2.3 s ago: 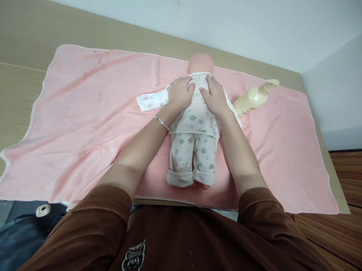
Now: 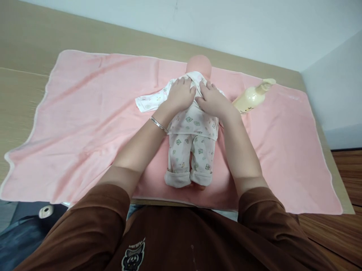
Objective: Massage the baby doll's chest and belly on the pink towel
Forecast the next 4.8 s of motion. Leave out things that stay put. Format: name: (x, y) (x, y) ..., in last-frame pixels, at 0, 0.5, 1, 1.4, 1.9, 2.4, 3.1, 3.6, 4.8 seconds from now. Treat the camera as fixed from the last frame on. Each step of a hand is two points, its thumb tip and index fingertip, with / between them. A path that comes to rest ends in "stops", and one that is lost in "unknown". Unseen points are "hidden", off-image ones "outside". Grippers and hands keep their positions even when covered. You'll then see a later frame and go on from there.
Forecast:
left hand: (193, 88)/(194, 82) (195, 90)/(199, 87) (195, 93)/(198, 98) (194, 88)/(194, 84) (194, 88)/(199, 90) (195, 85)/(197, 80) (196, 85)/(198, 77) (195, 85)/(196, 78) (197, 88)/(197, 84)
right hand: (195, 98)/(198, 82) (194, 98)/(196, 84) (202, 89)/(203, 80) (199, 95)/(199, 82) (195, 97)/(200, 84) (196, 94)/(201, 81) (196, 87)/(200, 78) (197, 87)/(200, 78) (199, 86)/(203, 78)

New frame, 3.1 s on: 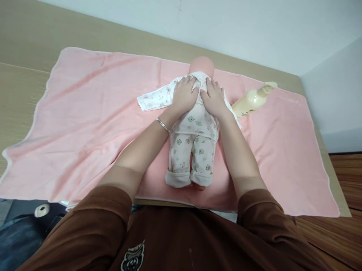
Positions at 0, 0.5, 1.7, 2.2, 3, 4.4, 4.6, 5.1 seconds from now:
left hand: (199, 86)/(200, 79) (197, 86)/(198, 79) (200, 89)/(199, 85) (193, 86)/(195, 89) (194, 87)/(197, 88) (193, 85)/(196, 82) stops
right hand: (198, 88)/(202, 79) (199, 88)/(202, 79) (201, 87)/(205, 79) (194, 96)/(196, 82) (195, 95)/(200, 83) (198, 83)/(200, 74) (199, 89)/(199, 76) (199, 86)/(199, 73)

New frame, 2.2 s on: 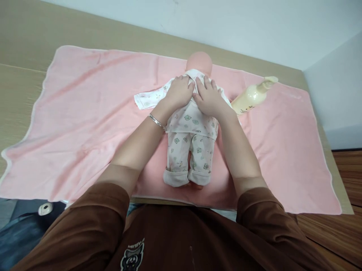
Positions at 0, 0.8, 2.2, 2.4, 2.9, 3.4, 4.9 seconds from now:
left hand: (191, 83)/(193, 86) (192, 84)/(195, 85) (191, 82)/(194, 78) (191, 82)/(193, 78) (193, 81)/(193, 78) (192, 81)/(192, 78) (205, 89)/(205, 86)
right hand: (191, 93)/(194, 79) (193, 92)/(198, 80) (195, 80)/(198, 70) (197, 87)/(197, 73) (196, 83)/(196, 70) (195, 89)/(191, 77) (248, 60)/(238, 38)

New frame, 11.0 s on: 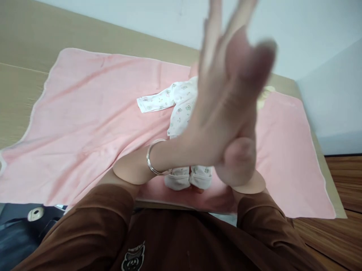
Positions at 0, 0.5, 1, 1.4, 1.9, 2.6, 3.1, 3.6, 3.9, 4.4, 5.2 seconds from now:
baby doll in white patterned pajamas: (187, 120) (187, 120) (187, 120) (193, 124) (193, 125) (192, 125) (193, 124) (193, 124) (192, 124) (193, 126) (197, 124)

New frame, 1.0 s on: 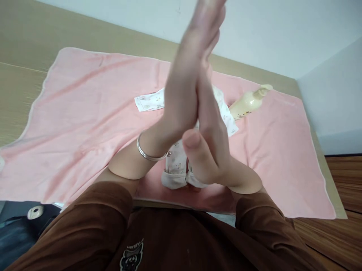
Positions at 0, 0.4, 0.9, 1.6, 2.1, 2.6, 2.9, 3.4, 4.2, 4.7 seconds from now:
left hand: (171, 7)/outside (185, 74)/(192, 74) (189, 86)/(194, 88) (189, 87)/(194, 84) (187, 87)/(194, 84) (186, 87)/(193, 83) (186, 87)/(192, 83) (193, 99)/(193, 99) (195, 95)/(197, 97) (193, 90)/(193, 92)
right hand: (176, 117)/(178, 41) (201, 88)/(191, 81) (196, 91)/(188, 84) (189, 97)/(192, 85) (195, 91)/(202, 82) (196, 91)/(199, 80) (189, 101)/(193, 85) (202, 88)/(208, 82) (200, 89)/(204, 85) (197, 91)/(199, 89)

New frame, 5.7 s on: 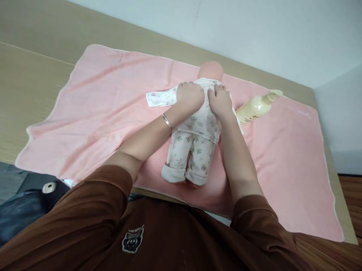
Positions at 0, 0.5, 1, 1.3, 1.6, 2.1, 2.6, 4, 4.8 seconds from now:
left hand: (201, 91)/(199, 93) (202, 86)/(204, 85) (203, 80)/(205, 87) (201, 81)/(203, 87) (202, 83)/(202, 82) (206, 92)/(202, 99) (202, 85)/(203, 90) (202, 87)/(200, 98) (200, 90)/(200, 97)
right hand: (210, 89)/(210, 89) (206, 101)/(204, 98) (208, 93)/(212, 84) (208, 92)/(211, 84) (208, 92)/(212, 84) (208, 92)/(209, 87) (205, 98)/(203, 98) (204, 96)/(207, 96) (206, 93)/(210, 92)

